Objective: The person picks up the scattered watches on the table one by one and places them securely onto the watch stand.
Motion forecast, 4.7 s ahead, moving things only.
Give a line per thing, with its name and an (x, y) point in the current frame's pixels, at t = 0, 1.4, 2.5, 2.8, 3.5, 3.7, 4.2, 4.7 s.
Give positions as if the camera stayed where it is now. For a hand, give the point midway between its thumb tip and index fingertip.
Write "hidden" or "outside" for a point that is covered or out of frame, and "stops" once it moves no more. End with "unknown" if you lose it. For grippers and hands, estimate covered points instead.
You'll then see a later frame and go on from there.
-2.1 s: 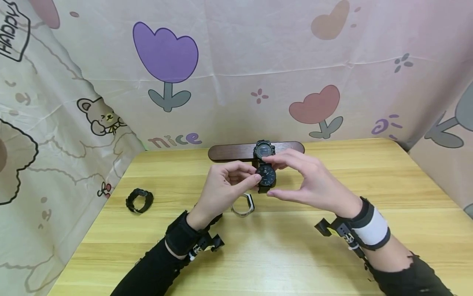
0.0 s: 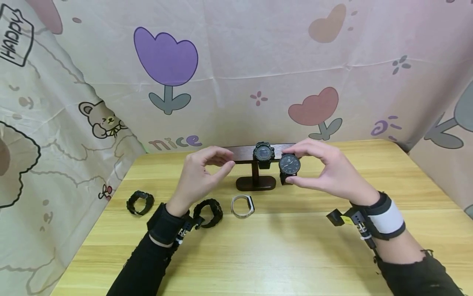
black analog watch: (289, 165) (316, 150) (302, 147) (297, 149) (289, 151) (288, 151) (284, 152) (282, 152)
left hand: (236, 162) (223, 155) stops
right hand: (291, 169) (319, 150) (305, 148) (300, 150) (292, 153) (291, 153) (286, 154) (284, 154)

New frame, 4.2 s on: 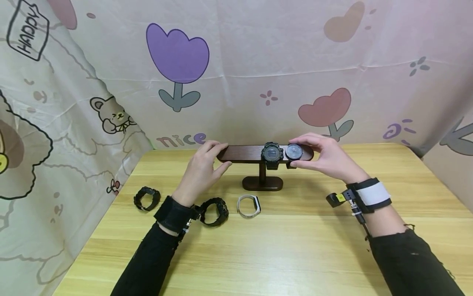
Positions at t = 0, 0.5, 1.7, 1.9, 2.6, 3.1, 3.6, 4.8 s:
left hand: (232, 155) (232, 155) (233, 154) (232, 155) (232, 156) (241, 168) (246, 189) (246, 200)
right hand: (295, 155) (293, 156) (293, 156) (294, 156) (302, 156) (311, 163) (300, 190) (265, 203)

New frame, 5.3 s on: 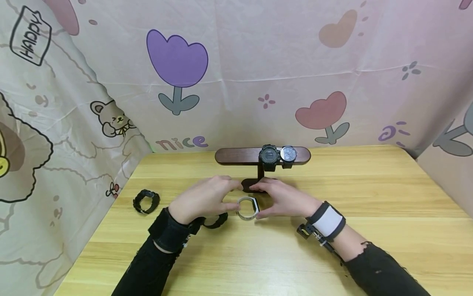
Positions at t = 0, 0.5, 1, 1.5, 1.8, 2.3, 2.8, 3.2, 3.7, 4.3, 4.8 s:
white fitness band: (248, 209) (248, 209) (248, 209) (248, 207) (249, 207) (252, 204) (258, 200) (261, 198) (261, 197) (259, 196) (258, 192)
right hand: (256, 206) (255, 208) (254, 210) (253, 211) (253, 212) (258, 209) (265, 204) (268, 202) (268, 202) (266, 201) (263, 197)

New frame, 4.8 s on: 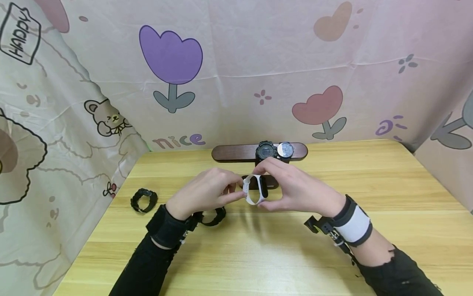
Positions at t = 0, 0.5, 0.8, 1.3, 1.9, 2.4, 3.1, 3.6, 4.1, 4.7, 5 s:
white fitness band: (255, 189) (257, 186) (257, 186) (257, 186) (261, 180) (270, 176) (286, 159) (296, 154) (303, 149) (316, 143) (316, 144)
left hand: (246, 198) (250, 195) (252, 194) (255, 196) (249, 187) (246, 182) (235, 166) (227, 156) stops
right hand: (260, 194) (260, 189) (261, 189) (261, 189) (265, 184) (275, 180) (290, 163) (301, 156) (309, 151) (320, 146) (321, 147)

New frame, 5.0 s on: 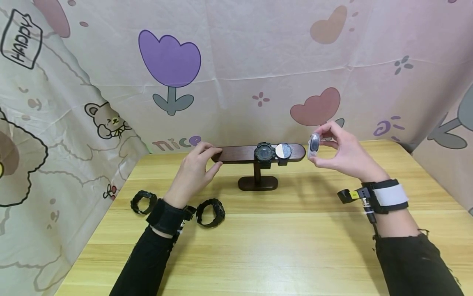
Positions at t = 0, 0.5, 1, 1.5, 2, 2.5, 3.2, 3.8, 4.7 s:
white fitness band: (313, 145) (306, 150) (300, 152) (297, 153) stops
left hand: (224, 158) (224, 158) (224, 158) (224, 158) (224, 157) (224, 158) (224, 166) (219, 196) (219, 206)
right hand: (318, 148) (310, 153) (304, 155) (301, 156) (300, 156) (299, 156) (302, 151) (293, 160) (265, 202)

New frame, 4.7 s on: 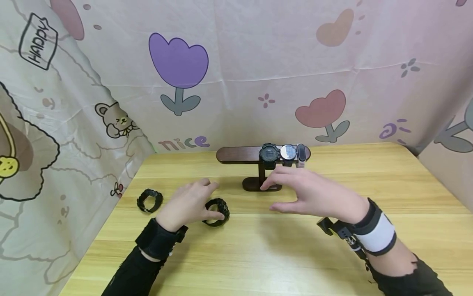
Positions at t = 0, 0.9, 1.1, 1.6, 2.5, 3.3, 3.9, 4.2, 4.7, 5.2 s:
chunky black digital watch: (216, 212) (216, 212) (216, 212) (217, 210) (219, 200) (215, 194) (206, 181) (202, 174) (201, 164) (201, 158)
left hand: (223, 205) (225, 211) (224, 215) (223, 215) (224, 204) (220, 198) (208, 186) (205, 178) (204, 167) (205, 161)
right hand: (270, 202) (262, 216) (261, 218) (261, 220) (263, 214) (265, 211) (271, 201) (278, 192) (295, 169) (306, 156)

